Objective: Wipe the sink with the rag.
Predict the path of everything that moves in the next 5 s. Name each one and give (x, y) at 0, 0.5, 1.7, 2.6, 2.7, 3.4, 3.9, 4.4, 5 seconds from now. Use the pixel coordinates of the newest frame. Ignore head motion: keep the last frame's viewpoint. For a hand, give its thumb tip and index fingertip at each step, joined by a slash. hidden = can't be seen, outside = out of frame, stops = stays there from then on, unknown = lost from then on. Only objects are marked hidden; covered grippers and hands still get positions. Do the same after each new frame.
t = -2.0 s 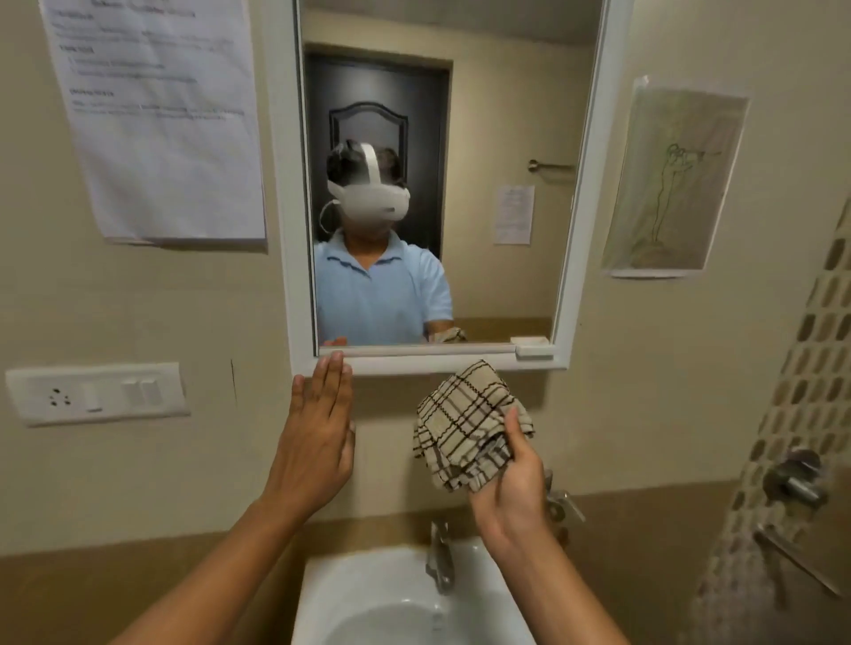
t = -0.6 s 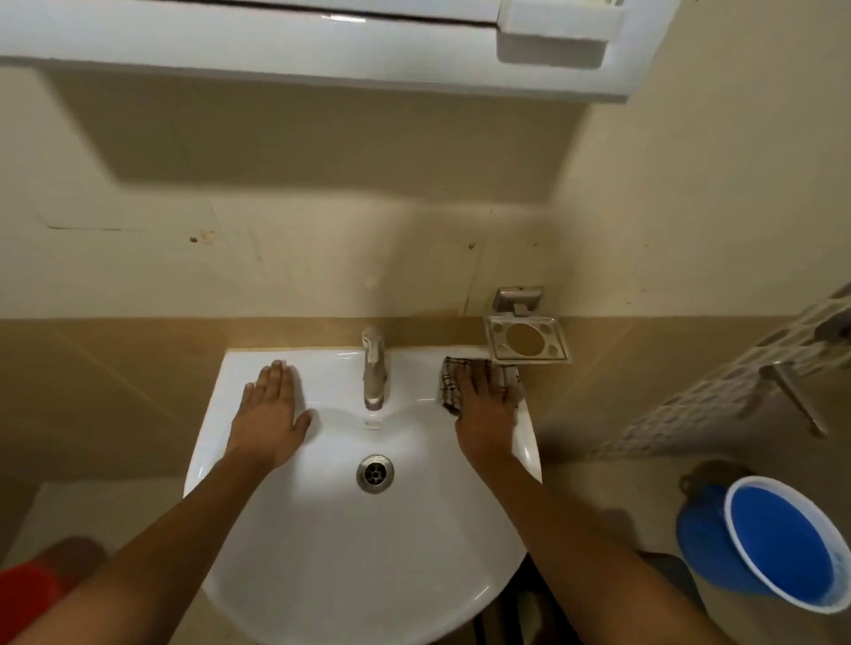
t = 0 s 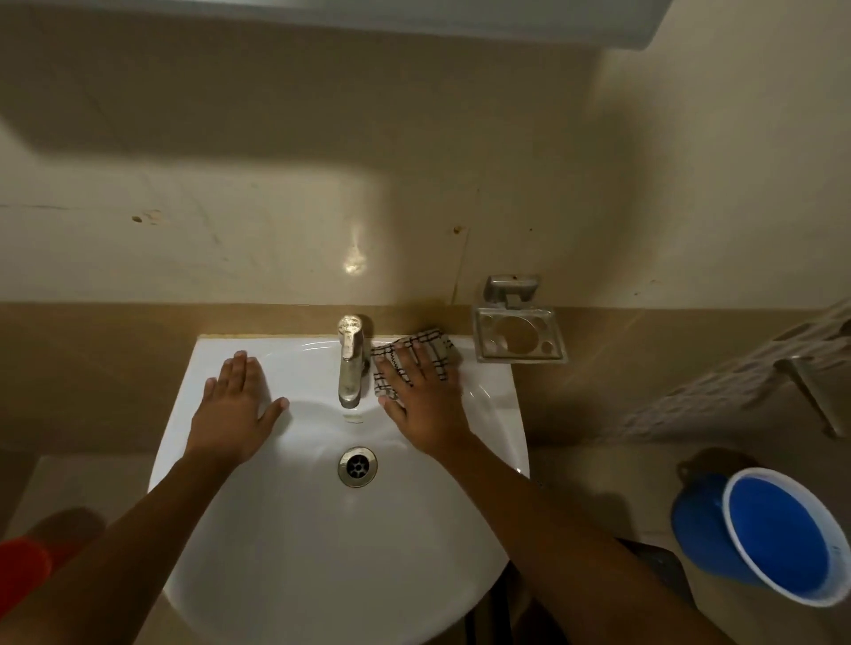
cream rag with black plaid lines: (414, 364) (483, 365) (291, 373) (208, 382) (190, 401) (227, 612) (369, 618) (285, 642) (475, 548)
left hand: (282, 398)/(248, 357) (281, 397)/(248, 356) (209, 403)/(217, 364) (145, 424)/(169, 406) (121, 435)/(152, 423) (161, 554)/(175, 505) (179, 605)/(188, 595) (184, 601)/(173, 615) (185, 593)/(166, 598)
right hand: (386, 396)/(386, 357) (462, 383)/(476, 354) (257, 397)/(282, 356) (162, 411)/(185, 375) (145, 434)/(163, 394) outside/(208, 598) outside/(353, 611) outside/(273, 606) (429, 575)/(443, 537)

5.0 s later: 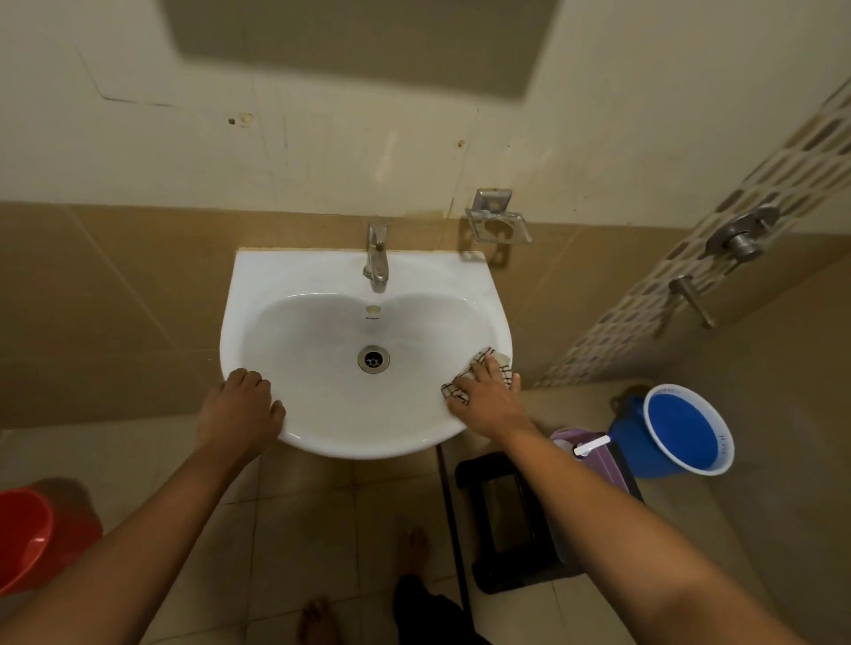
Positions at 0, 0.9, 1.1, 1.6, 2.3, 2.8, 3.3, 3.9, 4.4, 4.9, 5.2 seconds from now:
cream rag with black plaid lines: (480, 378) (411, 273) (437, 277) (471, 348) (293, 370) (402, 392) (419, 331) (295, 304) (365, 324) (348, 369) (292, 349)
left hand: (267, 418)/(253, 420) (275, 359)/(251, 314) (281, 352)/(261, 304) (268, 353)/(257, 307) (252, 355)/(257, 305) (251, 359)/(259, 306) (251, 359)/(258, 304) (246, 356)/(256, 301) stops
right hand: (450, 396)/(454, 381) (410, 305)/(392, 269) (440, 309)/(424, 275) (463, 369)/(452, 344) (261, 381)/(278, 357) (396, 410)/(385, 390) (461, 339)/(435, 343) (321, 319)/(328, 330) (386, 350)/(374, 346) (350, 385)/(344, 357) (274, 363)/(287, 335)

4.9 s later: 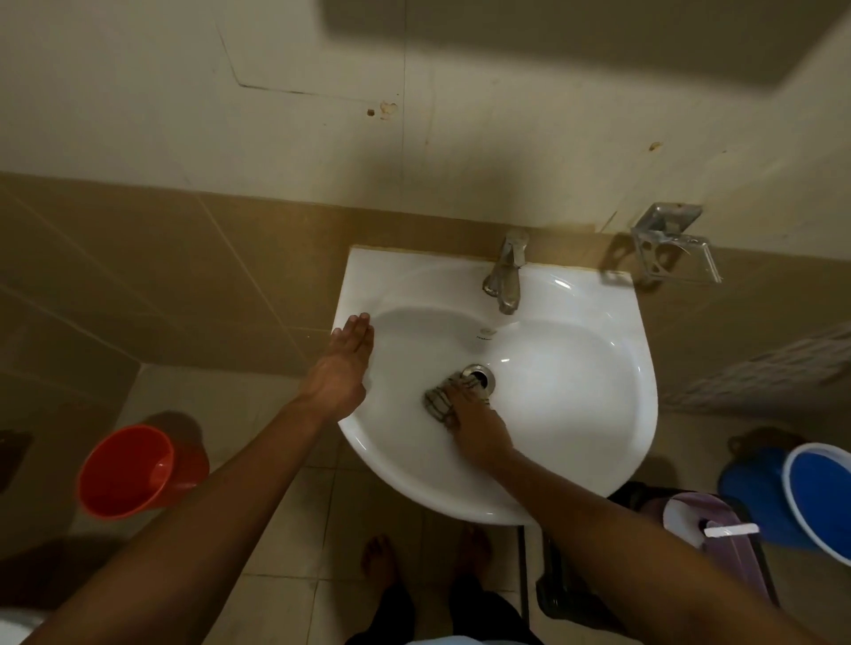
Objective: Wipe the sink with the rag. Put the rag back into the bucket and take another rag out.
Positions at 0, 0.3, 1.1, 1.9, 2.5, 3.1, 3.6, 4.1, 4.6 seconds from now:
cream rag with black plaid lines: (452, 395) (395, 365) (427, 463) (600, 475) (676, 502) (787, 518) (840, 598) (797, 590) (720, 554)
left hand: (346, 372)/(366, 316) (346, 374)/(365, 319) (350, 374)/(369, 325) (602, 469)/(594, 446) (677, 505)/(675, 471) (806, 435)/(808, 482) outside (804, 592)/(797, 584) (718, 553)/(718, 546)
right hand: (453, 415)/(449, 380) (376, 380)/(392, 348) (431, 463)/(428, 459) (624, 468)/(592, 435) (695, 516)/(687, 474) (816, 554)/(837, 529) outside (803, 626)/(817, 632) (716, 567)/(707, 584)

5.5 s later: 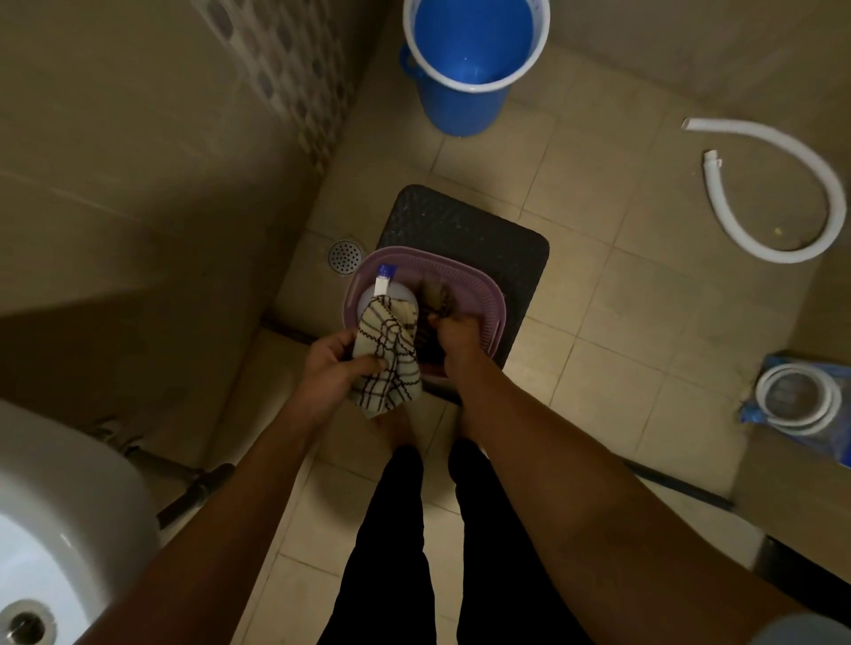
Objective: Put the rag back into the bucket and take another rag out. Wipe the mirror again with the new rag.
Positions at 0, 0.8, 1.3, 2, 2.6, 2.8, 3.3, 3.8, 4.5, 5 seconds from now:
cream rag with black plaid lines: (387, 355) (447, 331) (459, 320) (467, 315) (459, 332) (459, 332) (459, 332) (459, 332) (459, 332) hidden
brown and purple checkered rag: (432, 317) (518, 352) (513, 347) (511, 335) (520, 334) (531, 323) (454, 363) outside hidden hidden
left hand: (381, 364)/(384, 340) (444, 333)/(442, 315) (459, 318)/(456, 306) (455, 320)/(453, 304) (459, 319)/(467, 305) (516, 333)/(519, 314) (414, 384)/(425, 346) outside unknown
right hand: (430, 317)/(431, 315) (538, 357)/(532, 352) (533, 355)/(522, 341) (532, 345)/(521, 334) (545, 343)/(536, 332) (535, 333)/(530, 322) (490, 341)/(477, 342) outside unknown

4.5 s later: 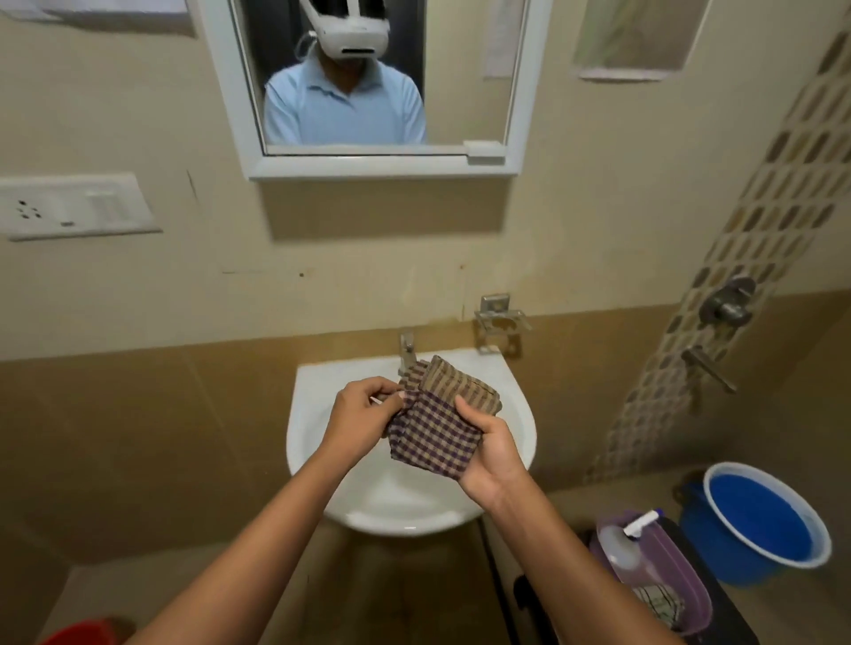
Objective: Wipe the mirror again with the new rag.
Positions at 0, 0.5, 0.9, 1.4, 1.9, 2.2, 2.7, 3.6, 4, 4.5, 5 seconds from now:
brown and purple checkered rag: (441, 416) (460, 239) (515, 17) outside outside outside outside outside outside outside outside
left hand: (404, 395)/(408, 399) (359, 186)/(352, 160) outside outside outside outside outside outside outside outside outside
right hand: (451, 401)/(431, 397) (466, 225)/(448, 222) outside outside outside outside outside outside outside outside outside

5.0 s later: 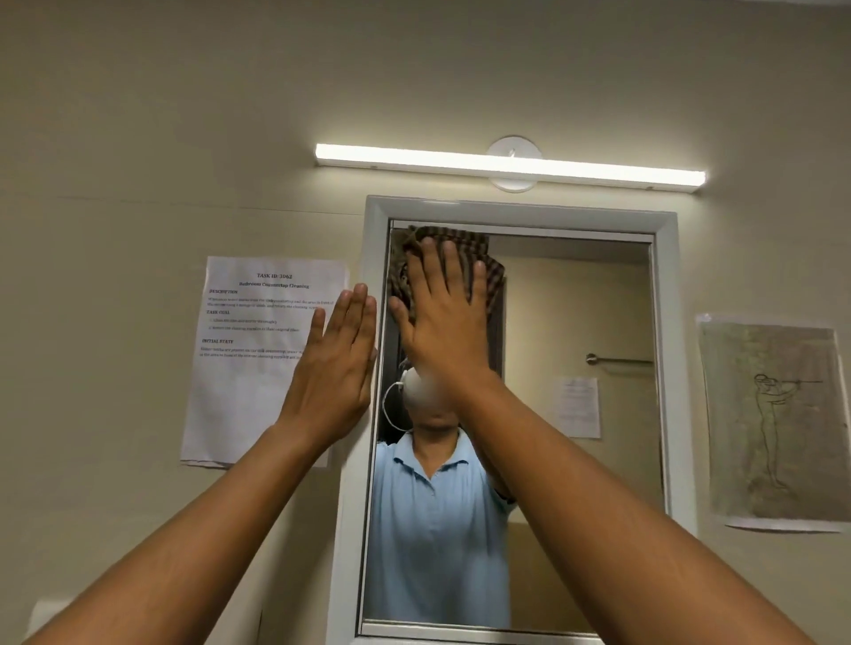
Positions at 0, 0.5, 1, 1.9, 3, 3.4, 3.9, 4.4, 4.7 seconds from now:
brown and purple checkered rag: (447, 277) (425, 411) (595, 320) (449, 361) (609, 384) (637, 476) (450, 464) (432, 516) (559, 480)
left hand: (368, 351)/(369, 297) (362, 391)/(362, 335) (356, 417)/(366, 349) (353, 423)/(362, 359) (358, 459)/(367, 394) (363, 472)/(365, 404) (362, 485)/(362, 423) (345, 502)/(355, 434) (365, 505)/(362, 442)
right hand: (397, 298)/(416, 250) (395, 454)/(396, 397) (550, 345)/(568, 297) (400, 388)/(425, 336) (566, 412)/(584, 360) (587, 493)/(627, 447) (399, 488)/(425, 429) (406, 563)/(405, 497) (517, 512)/(530, 447)

